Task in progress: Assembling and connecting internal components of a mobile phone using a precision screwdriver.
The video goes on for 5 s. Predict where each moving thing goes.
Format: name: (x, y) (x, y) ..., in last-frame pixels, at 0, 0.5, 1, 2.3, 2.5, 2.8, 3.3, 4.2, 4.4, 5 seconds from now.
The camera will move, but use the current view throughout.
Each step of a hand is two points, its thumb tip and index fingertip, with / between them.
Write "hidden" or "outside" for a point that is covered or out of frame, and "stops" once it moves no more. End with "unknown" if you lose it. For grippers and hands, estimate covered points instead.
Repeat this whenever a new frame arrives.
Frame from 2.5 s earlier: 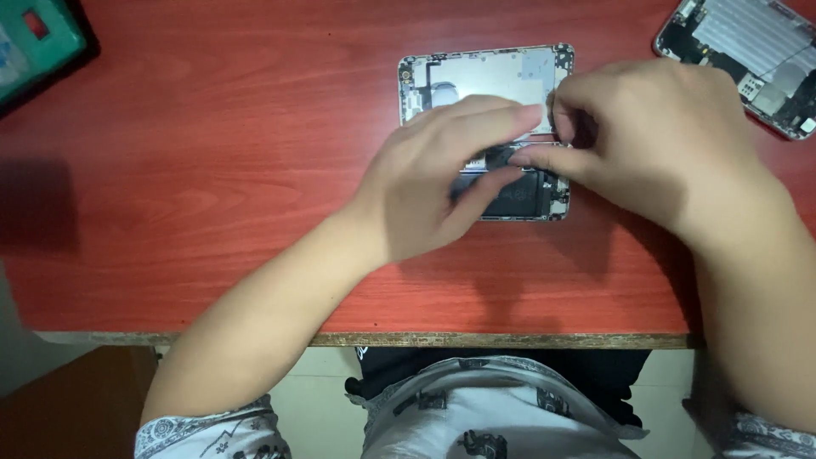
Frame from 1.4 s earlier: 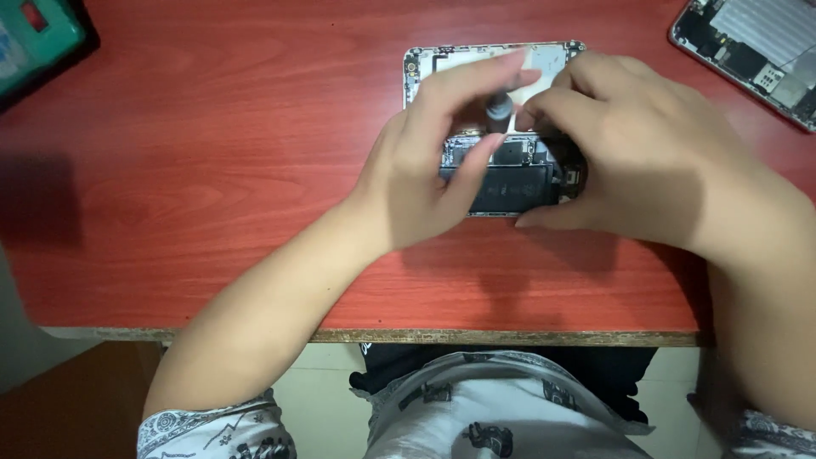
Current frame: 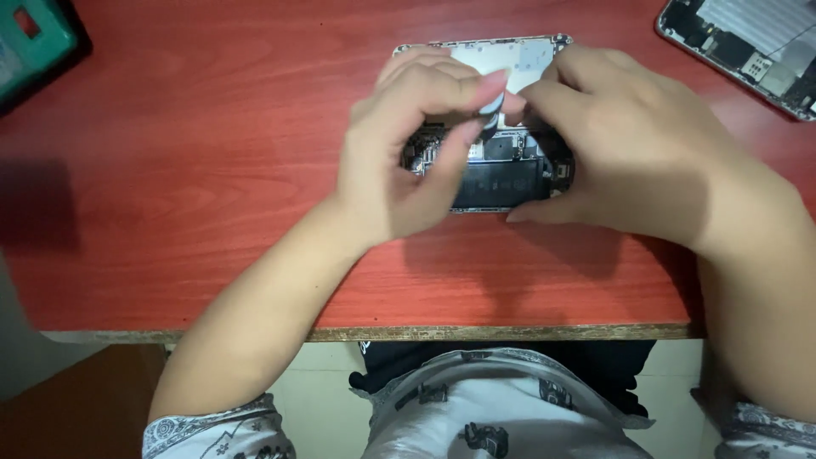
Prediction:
grey precision screwdriver: (491, 115) (402, 34) (455, 67) (473, 98) (476, 101) (478, 100) (476, 100) (441, 73) (440, 72) (467, 77)
left hand: (475, 115)/(498, 88) (414, 49)/outside (474, 101)/(427, 6) (483, 126)/(468, 49) (483, 127)/(472, 52) (486, 129)/(476, 53) (483, 128)/(472, 56) (480, 110)/(395, 23) (480, 112)/(389, 24) (495, 117)/(445, 15)
right hand: (523, 227)/(517, 108) (530, 228)/(519, 120) (533, 224)/(527, 124) (536, 232)/(545, 135) (535, 227)/(544, 139) (531, 222)/(547, 140) (531, 227)/(534, 128) (496, 162)/(500, 123) (502, 137)/(505, 132) (581, 174)/(602, 188)

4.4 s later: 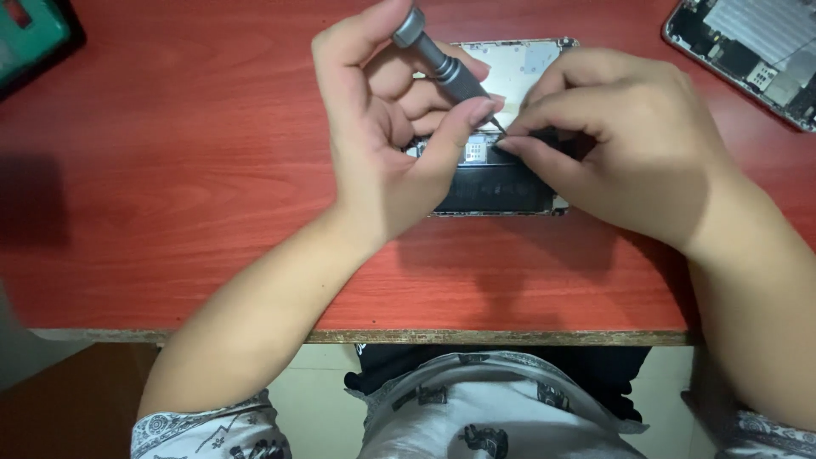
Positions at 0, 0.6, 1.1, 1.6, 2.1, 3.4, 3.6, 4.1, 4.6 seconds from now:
grey precision screwdriver: (450, 71) (476, 78) (466, 80) (492, 72) (495, 80) hidden hidden hidden (507, 96)
left hand: (489, 113)/(401, 21) (504, 119)/(457, 14) (493, 105)/(438, 12) (506, 103)/(475, 7) (518, 115)/(492, 14) (496, 142)/(556, 110) (453, 168)/(542, 133) (514, 145)/(577, 106) (512, 117)/(507, 42)
right hand: (509, 140)/(512, 134) (586, 179)/(607, 194) (574, 171)/(592, 185) (570, 136)/(572, 137) (570, 84)/(583, 88) (551, 135)/(582, 131) (553, 128)/(583, 133) (547, 132)/(583, 123) (532, 140)/(543, 137)

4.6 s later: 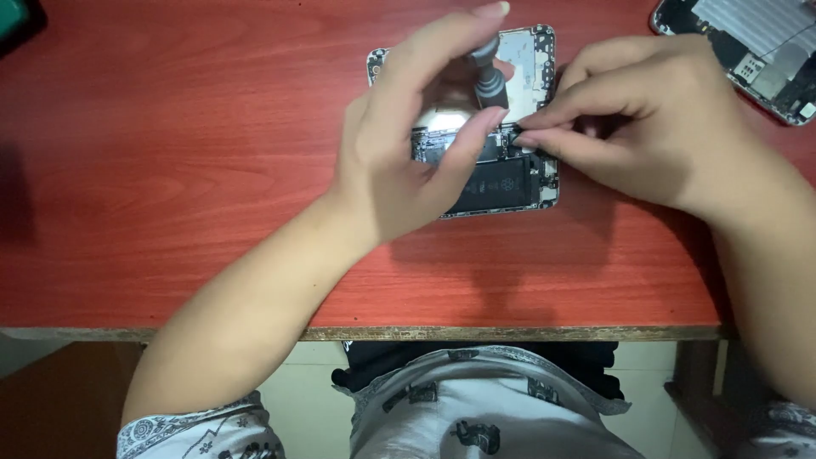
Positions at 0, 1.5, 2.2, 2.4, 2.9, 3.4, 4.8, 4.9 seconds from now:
grey precision screwdriver: (490, 83) (492, 81) (468, 66) (477, 66) (507, 96) (525, 155) (496, 92) (495, 92)
left hand: (495, 106)/(487, 24) (497, 108)/(495, 23) (493, 101)/(426, 12) (495, 100)/(443, 10) (516, 129)/(510, 41) (455, 195)/(568, 169) (511, 127)/(481, 40) (512, 128)/(477, 40)
right hand: (518, 134)/(530, 131) (529, 139)/(534, 142) (534, 111)/(542, 109) (569, 78)/(565, 86) (548, 133)/(568, 120) (543, 140)/(577, 141) (535, 146)/(529, 146) (528, 148)/(528, 148)

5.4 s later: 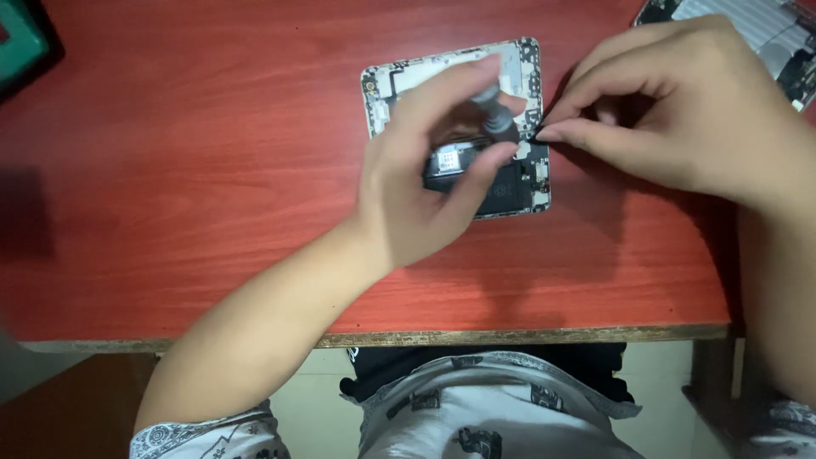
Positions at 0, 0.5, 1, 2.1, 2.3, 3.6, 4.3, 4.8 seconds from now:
grey precision screwdriver: (497, 117) (527, 137) hidden (521, 130) (484, 102) (480, 93) (477, 103) (514, 122)
left hand: (503, 146)/(488, 67) (525, 162)/(539, 91) (471, 210)/(567, 180) (515, 153)/(530, 92) (507, 135)/(458, 47) (499, 124)/(447, 42) (492, 128)/(435, 62) (517, 144)/(505, 77)
right hand: (543, 136)/(561, 130) (549, 149)/(564, 149) (543, 150)/(566, 150) (586, 244)/(587, 245) (557, 168)/(567, 170) (545, 125)/(553, 117) (521, 149)/(532, 140) (560, 109)/(559, 107)

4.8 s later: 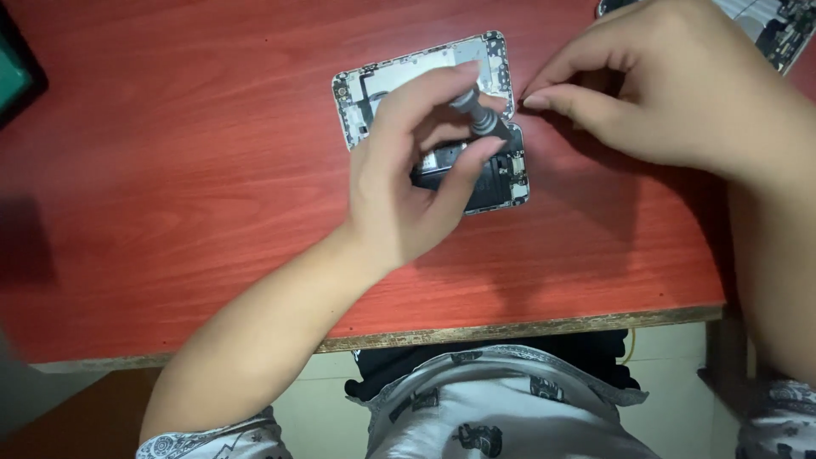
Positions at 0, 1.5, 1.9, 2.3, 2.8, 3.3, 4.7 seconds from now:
grey precision screwdriver: (482, 119) (517, 137) (461, 94) (461, 96) (461, 97) (516, 157) (530, 151)
left hand: (489, 140)/(467, 75) (513, 157)/(535, 97) (484, 121)/(436, 37) (481, 124)/(433, 39) (480, 125)/(439, 42) (517, 166)/(539, 117) (502, 175)/(559, 156)
right hand: (533, 101)/(533, 98) (550, 112)/(570, 121) (520, 136)/(533, 133) (503, 153)/(519, 154) (536, 112)/(534, 114) (543, 126)/(547, 132) (544, 134)/(545, 135)

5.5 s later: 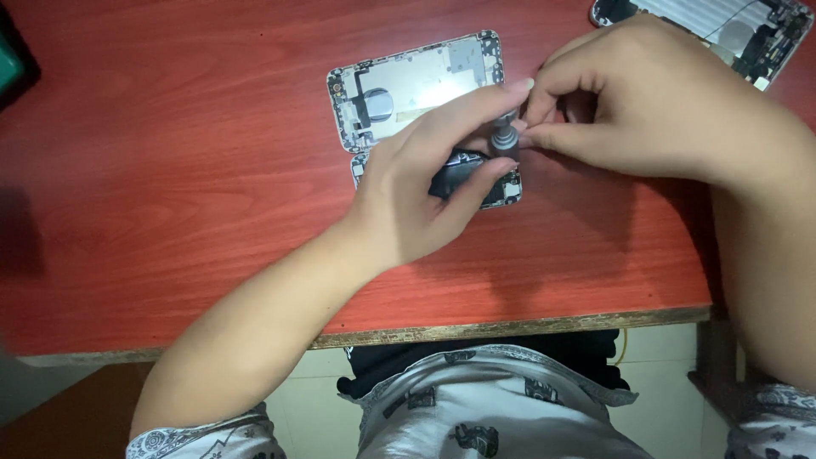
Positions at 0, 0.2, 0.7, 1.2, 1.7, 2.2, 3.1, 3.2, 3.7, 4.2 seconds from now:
grey precision screwdriver: (505, 136) (502, 133) (513, 154) (530, 136) (499, 131) stops
left hand: (502, 157)/(516, 98) (500, 154)/(510, 90) (483, 178)/(531, 149) (507, 165)/(561, 140) (503, 150)/(503, 85) (500, 151)/(509, 91) (499, 147)/(507, 86) (502, 151)/(510, 92) (499, 144)/(505, 84) (502, 144)/(510, 82)
right hand: (535, 132)/(541, 143) (525, 135)/(543, 141) (541, 137)/(542, 137) (553, 141)/(543, 135) (527, 136)/(545, 135) stops

